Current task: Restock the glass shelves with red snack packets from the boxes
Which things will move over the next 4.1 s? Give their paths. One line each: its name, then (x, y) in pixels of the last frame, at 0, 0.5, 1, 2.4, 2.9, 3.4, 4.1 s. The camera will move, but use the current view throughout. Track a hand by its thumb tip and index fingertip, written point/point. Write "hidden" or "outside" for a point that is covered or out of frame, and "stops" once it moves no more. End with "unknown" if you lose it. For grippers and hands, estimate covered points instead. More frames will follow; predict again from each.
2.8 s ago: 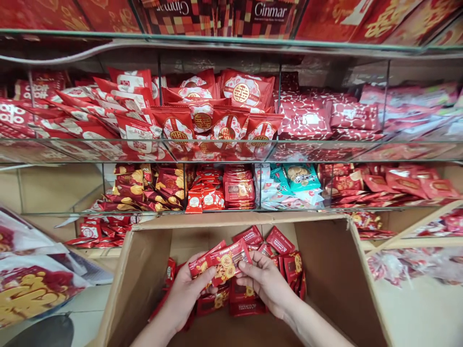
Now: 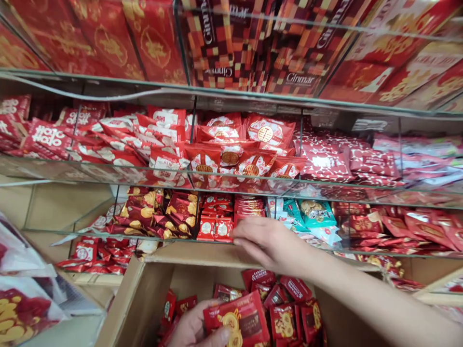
bunch of red cookie packets: hidden (250, 339) (248, 321) (250, 225) (249, 224) (257, 232) (257, 232)
bunch of red cookie packets: hidden hidden hidden hidden hidden outside (246, 332)
right hand: (239, 247)/(231, 248) (276, 333)/(271, 292) (275, 318)/(272, 280) (255, 220)/(251, 223) (250, 233)/(247, 236) (279, 342)/(261, 338) (258, 338)/(266, 300)

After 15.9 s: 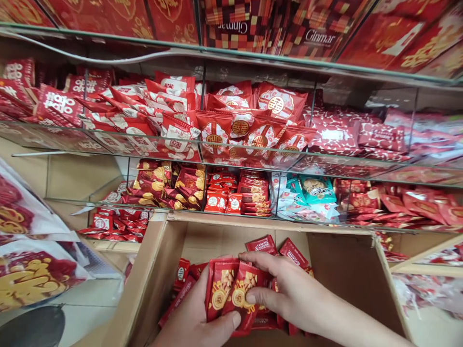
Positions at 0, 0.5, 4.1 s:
left hand: (240, 309)/(236, 265) (230, 302)/(220, 254) unknown
right hand: (253, 293)/(240, 255) (243, 291)/(251, 279) (241, 172)/(238, 167)

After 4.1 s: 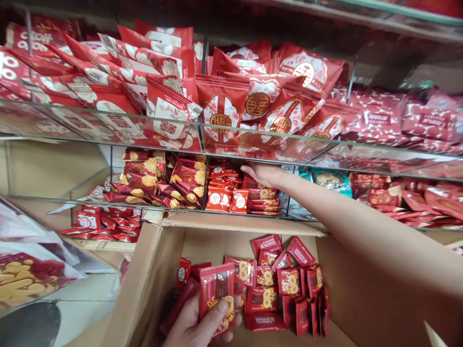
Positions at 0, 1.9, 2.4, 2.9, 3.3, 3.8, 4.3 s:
bunch of red cookie packets: hidden (236, 282) (236, 282) (237, 280) (239, 279) (247, 283) (244, 281)

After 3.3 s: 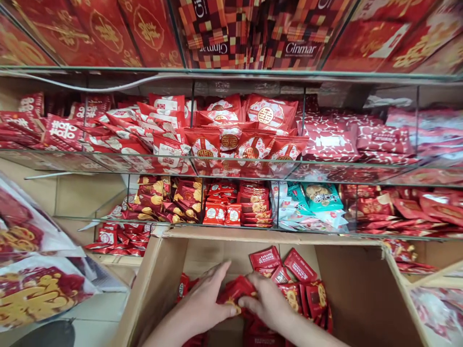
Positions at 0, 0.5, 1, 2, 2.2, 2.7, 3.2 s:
bunch of red cookie packets: (236, 292) (240, 294) (239, 293) (242, 295) (248, 293) (256, 321) (252, 310)
left hand: (231, 310)/(228, 263) (233, 284)/(228, 262) (230, 295)/(217, 266) (239, 300)/(243, 290) (239, 306)/(245, 296) outside/(255, 323) (248, 319)/(251, 300)
right hand: (241, 301)/(240, 290) (261, 279)/(255, 283) (276, 276)/(276, 277) (263, 289)/(264, 290) (276, 280)/(275, 274) (265, 294)/(258, 284) (266, 279)/(266, 270)

